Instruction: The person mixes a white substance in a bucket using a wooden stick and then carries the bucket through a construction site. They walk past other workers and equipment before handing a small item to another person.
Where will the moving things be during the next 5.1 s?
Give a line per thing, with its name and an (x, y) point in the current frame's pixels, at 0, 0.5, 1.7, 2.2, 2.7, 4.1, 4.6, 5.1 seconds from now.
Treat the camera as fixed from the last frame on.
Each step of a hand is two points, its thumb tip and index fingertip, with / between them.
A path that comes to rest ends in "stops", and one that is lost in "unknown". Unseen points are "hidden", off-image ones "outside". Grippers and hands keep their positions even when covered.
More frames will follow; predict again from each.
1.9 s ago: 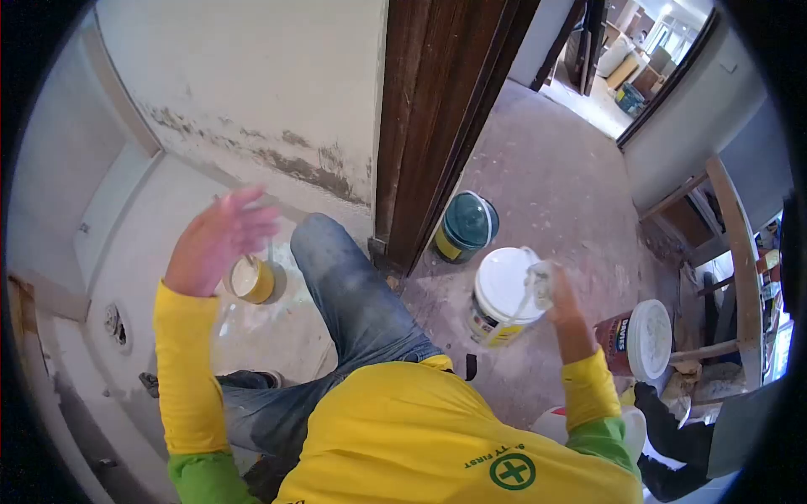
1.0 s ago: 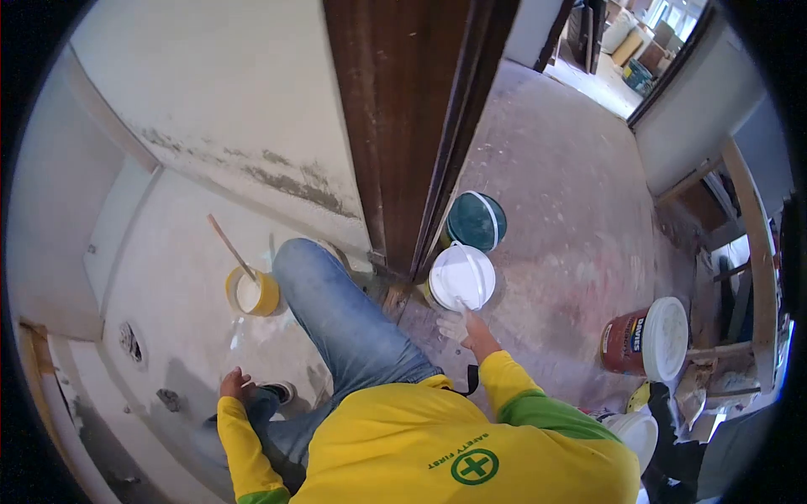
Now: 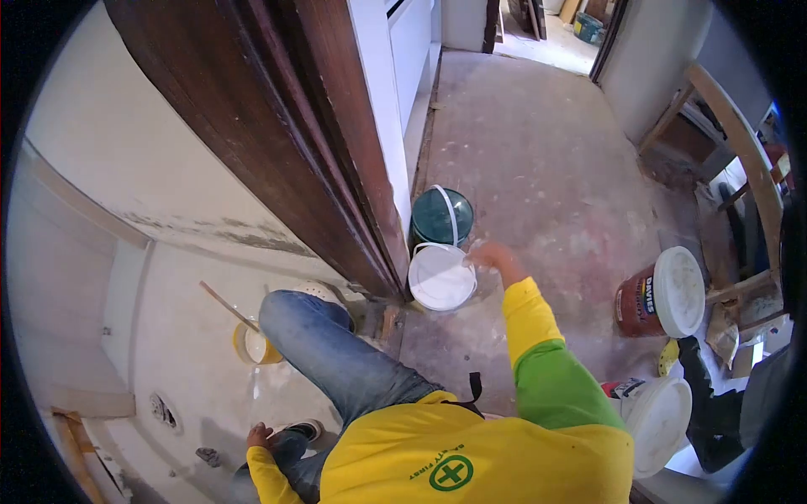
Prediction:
white-lidded paint bucket: (441, 277) (441, 277) (441, 277) (437, 279) (444, 245) (429, 239) stops
green paint bucket: (441, 217) (435, 218) (505, 322) (493, 332) (493, 332) (513, 321) stops
left hand: (258, 422)/(260, 422) (261, 423)/(263, 423) (256, 410)/(259, 409) (258, 416)/(260, 415) (255, 415)/(257, 412) (267, 417)/(266, 416) (272, 417)/(272, 416) (278, 417)/(278, 417)
right hand: (462, 259)/(471, 254) (435, 201)/(444, 202) (525, 310)/(526, 317) (437, 253)/(445, 243) (447, 209)/(449, 211) (548, 328)/(559, 322) (501, 345)/(504, 307) (499, 348)/(503, 308)

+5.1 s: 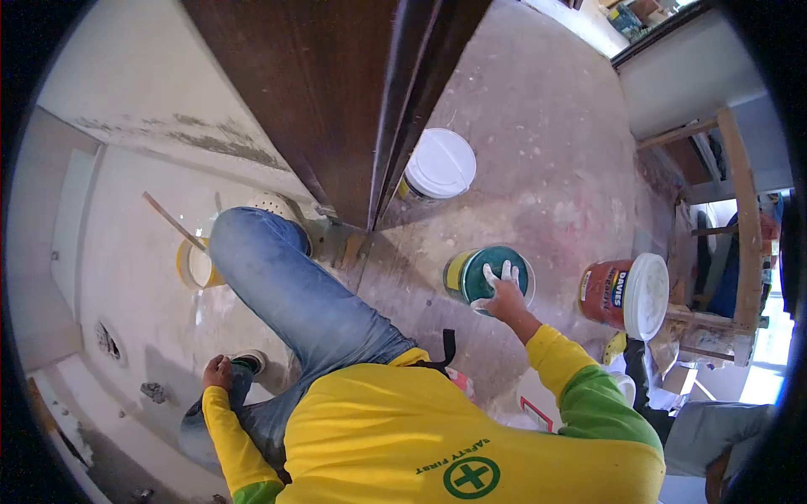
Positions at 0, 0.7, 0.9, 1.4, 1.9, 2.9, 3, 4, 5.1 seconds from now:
green paint bucket: (488, 277) (475, 283) (464, 267) (415, 233) (423, 227) (412, 233) (413, 231) hidden hidden
wooden stirring stick: (174, 222) (174, 222) (174, 222) (174, 222) (174, 222) (174, 222) (174, 222) (174, 222) (161, 270)
left hand: (224, 356)/(224, 354) (217, 355)/(214, 349) (214, 353)/(211, 347) (216, 359)/(212, 355) (223, 358)/(219, 355) (221, 357)/(218, 352) (217, 361)/(212, 356) (174, 323)/(174, 320) (137, 254)/(136, 253)
right hand: (476, 308)/(488, 266) (502, 264)/(500, 269) (484, 247)/(485, 249) (428, 221)/(432, 213) (464, 178)/(463, 179) (420, 196)/(422, 197) (421, 193)/(425, 194) (108, 281)/(113, 274) (104, 169)/(110, 171)

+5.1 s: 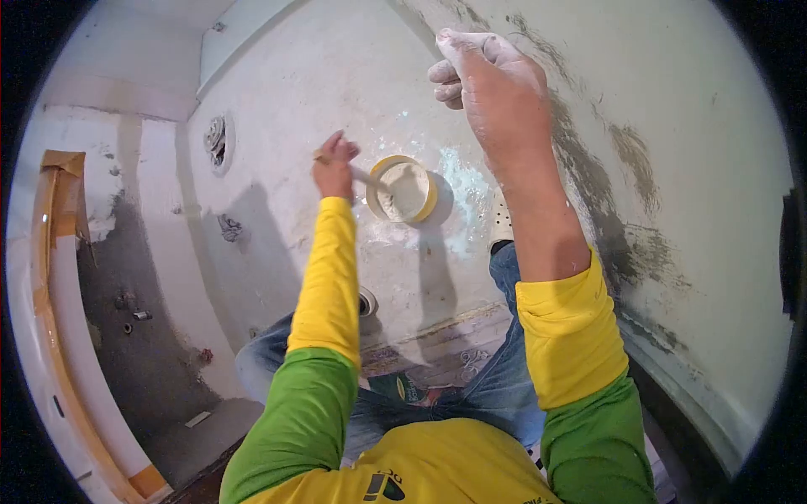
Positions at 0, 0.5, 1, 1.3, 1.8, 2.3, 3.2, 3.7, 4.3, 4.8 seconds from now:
wooden stirring stick: (357, 174) (353, 172) (375, 170) (354, 173) (381, 166) (389, 190) (385, 203) (395, 187) (410, 176) (380, 176)
left hand: (346, 142)/(342, 135) (350, 140)/(352, 137) (371, 148)/(375, 141) (357, 150)/(358, 143) (377, 145)/(381, 139) (381, 166)/(385, 159) (378, 212)/(367, 197) (341, 261)/(333, 231) (311, 251)/(313, 232) (291, 247)/(290, 233)
right hand: (449, 39)/(444, 45) (446, 36)/(436, 58) (446, 35)/(435, 59) (447, 36)/(436, 56) (446, 35)/(434, 61) (446, 38)/(433, 63) (384, 217)/(389, 196) (375, 192)/(377, 189) (392, 192)/(395, 189) (367, 185)/(369, 186)

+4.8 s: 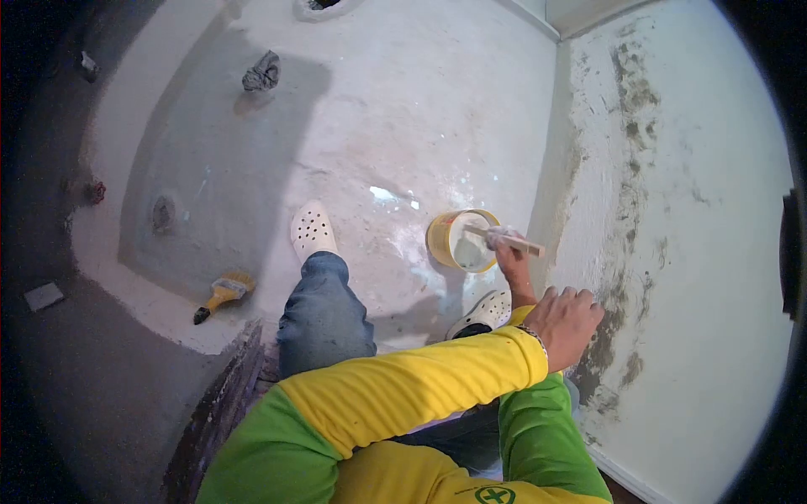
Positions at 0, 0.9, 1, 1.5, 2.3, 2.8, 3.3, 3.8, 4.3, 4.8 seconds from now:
wooden stirring stick: (504, 239) (510, 268) (510, 252) (514, 251) (521, 245) (512, 283) (526, 270) (512, 280) (509, 238) (502, 256)
left hand: (584, 327)/(588, 317) (597, 327)/(598, 318) (596, 330)/(598, 321) (593, 332)/(597, 324) (597, 337)/(603, 328) (589, 350)/(592, 341) (621, 384)/(623, 370) (633, 359)/(629, 347) (630, 359)/(630, 341) (626, 357)/(628, 339)
right hand: (498, 240)/(495, 239) (507, 272)/(508, 269) (508, 257)/(508, 257) (516, 260)/(517, 257) (519, 259)/(521, 257) (517, 286)/(518, 283) (522, 276)/(524, 276) (510, 284)/(510, 286) (511, 241)/(509, 238) (503, 253)/(503, 253)

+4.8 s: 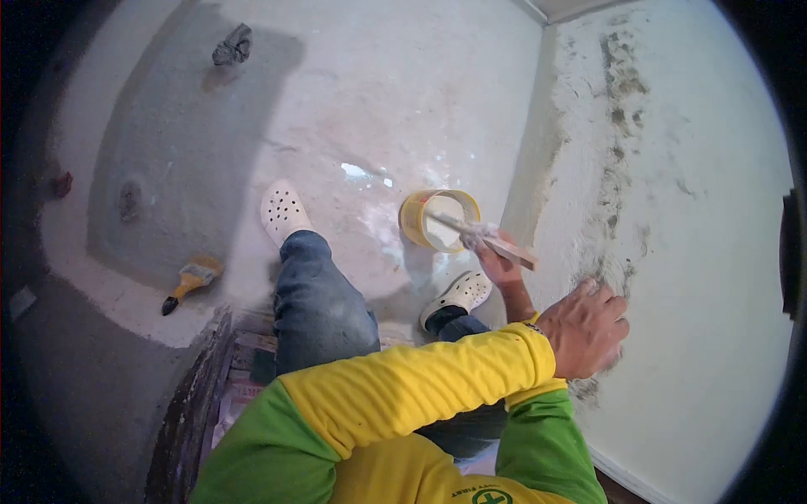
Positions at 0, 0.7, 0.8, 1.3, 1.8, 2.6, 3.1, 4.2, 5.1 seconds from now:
wooden stirring stick: (480, 238) (503, 232) (509, 239) (514, 231) (511, 218) (501, 261) (515, 237) (511, 248) (510, 242)
left hand: (613, 349)/(615, 331) (613, 344)/(611, 326) (612, 344)/(610, 325) (612, 344)/(611, 326) (606, 343)/(605, 323) (595, 347)/(593, 330) (599, 350)/(602, 329) (601, 157)/(578, 124) (585, 158)/(562, 125)
right hand: (482, 235)/(481, 235) (496, 237)/(492, 232) (503, 241)/(499, 235) (512, 231)/(511, 229) (512, 226)/(516, 229) (506, 267)/(507, 263) (511, 239)/(511, 232) (503, 255)/(502, 248) (504, 264)/(505, 260)

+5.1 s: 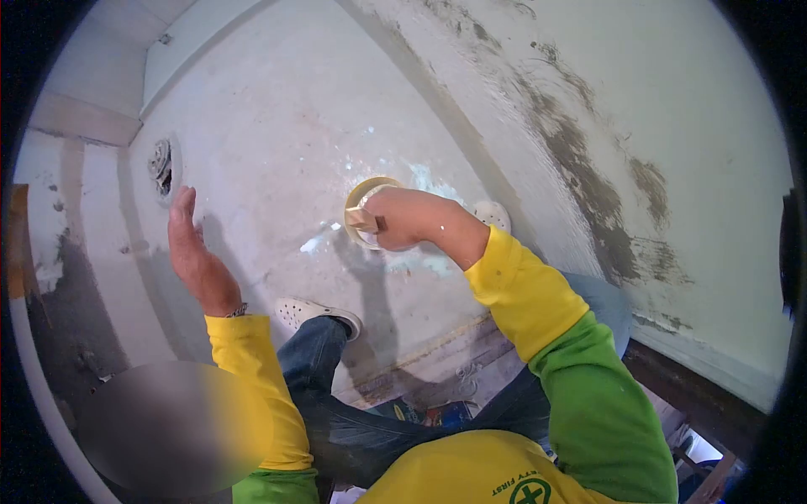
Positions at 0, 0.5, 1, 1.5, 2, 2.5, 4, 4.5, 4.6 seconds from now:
wooden stirring stick: (359, 219) (349, 225) (360, 240) (386, 218) (399, 236) (397, 217) (387, 221) (387, 191) (385, 206)
left hand: (174, 216)/(185, 187) (203, 205)/(216, 184) (183, 215)/(197, 187) (125, 254)/(137, 230) (95, 291)/(107, 268) (91, 296)/(107, 265) stops
right hand: (378, 240)/(377, 234) (377, 230)/(372, 227) (365, 247)/(361, 241) (383, 235)/(382, 226) (385, 236)/(387, 234) (370, 226)/(370, 223) (368, 234)/(370, 228) (377, 210)/(377, 210) (372, 214)/(370, 211)

